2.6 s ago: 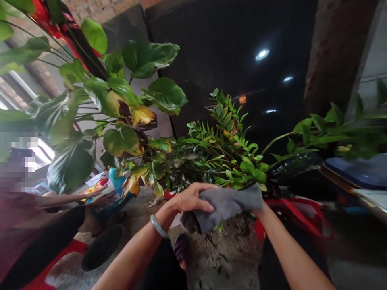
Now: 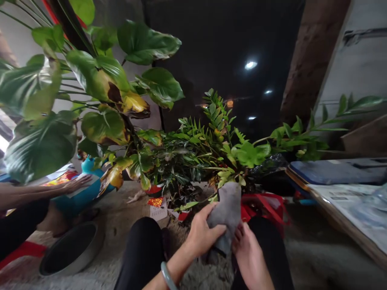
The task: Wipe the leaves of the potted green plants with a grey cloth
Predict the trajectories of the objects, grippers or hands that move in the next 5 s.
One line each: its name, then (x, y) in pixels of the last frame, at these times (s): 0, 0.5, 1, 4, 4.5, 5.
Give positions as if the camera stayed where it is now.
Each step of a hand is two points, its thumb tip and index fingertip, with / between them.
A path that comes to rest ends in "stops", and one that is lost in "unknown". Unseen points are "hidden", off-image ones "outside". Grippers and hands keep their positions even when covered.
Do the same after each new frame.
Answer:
grey cloth with yellow underside: (224, 219) (262, 239) (256, 187) (228, 223) (230, 201) (280, 179)
left hand: (224, 230)/(222, 205) (252, 215)/(265, 209) (208, 207)/(212, 192) (197, 215)/(203, 204) (197, 215)/(204, 202) (198, 215)/(205, 202)
right hand: (241, 220)/(231, 220) (262, 227)/(262, 225) (258, 178)/(255, 178) (219, 212)/(216, 202) (221, 192)/(222, 187) (260, 181)/(262, 181)

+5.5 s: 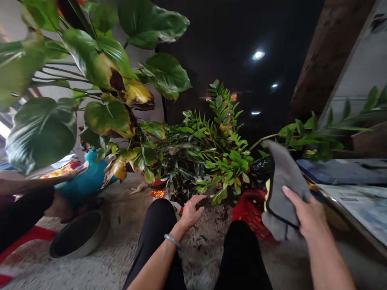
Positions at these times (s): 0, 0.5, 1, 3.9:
grey cloth with yellow underside: (284, 193) (279, 213) (252, 217) (192, 181)
left hand: (200, 209)/(208, 197) (199, 208)/(206, 197) (200, 209)/(207, 200) (176, 187)/(175, 186)
right hand: (276, 188)/(279, 190) (273, 199)/(272, 197) (245, 190)/(241, 180) (189, 173)/(190, 170)

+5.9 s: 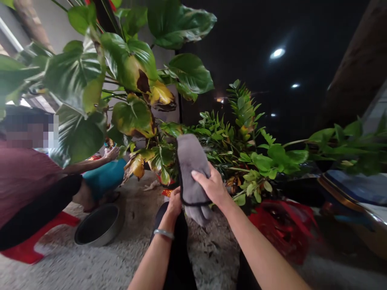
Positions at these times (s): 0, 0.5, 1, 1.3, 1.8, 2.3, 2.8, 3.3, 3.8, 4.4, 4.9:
grey cloth with yellow underside: (193, 177) (215, 175) (234, 233) (240, 226) (232, 210) (241, 229) (355, 216) (340, 213) (290, 225) (247, 210) (320, 191)
left hand: (189, 190)/(187, 189) (191, 190)/(189, 188) (192, 191)/(190, 188) (201, 194)/(200, 191) (228, 203)/(231, 207) (243, 216)/(241, 221) (256, 197)/(261, 187) (208, 205)/(211, 205) (209, 208)/(211, 205) (213, 205)/(214, 186) (212, 207)/(221, 199)
right hand: (195, 175)/(194, 167) (212, 176)/(215, 169) (230, 220)/(227, 209) (236, 227)/(235, 208) (231, 225)/(234, 197) (234, 231)/(238, 207) (363, 209)/(361, 205) (345, 203)/(338, 200) (297, 212)/(289, 205) (245, 205)/(244, 198) (328, 184)/(322, 180)

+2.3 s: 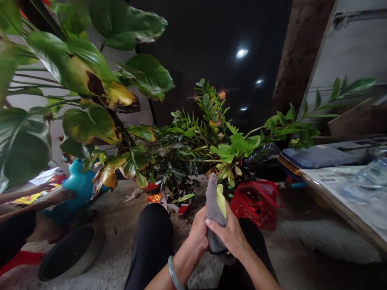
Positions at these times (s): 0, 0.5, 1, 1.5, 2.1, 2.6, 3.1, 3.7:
grey cloth with yellow underside: (216, 214) (292, 181) (283, 181) (250, 199) (220, 196) (266, 167) (238, 204) (232, 208)
left hand: (216, 202)/(216, 207) (223, 183)/(226, 173) (189, 201)/(192, 200) (191, 203)/(193, 200) (193, 199)/(192, 182) (193, 201)/(200, 192) stops
right hand: (209, 217)/(213, 196) (294, 174)/(297, 172) (284, 173)/(282, 172) (252, 187)/(249, 183) (217, 192)/(217, 186) (269, 160)/(269, 158) (239, 198)/(237, 189) (230, 193)/(227, 184)

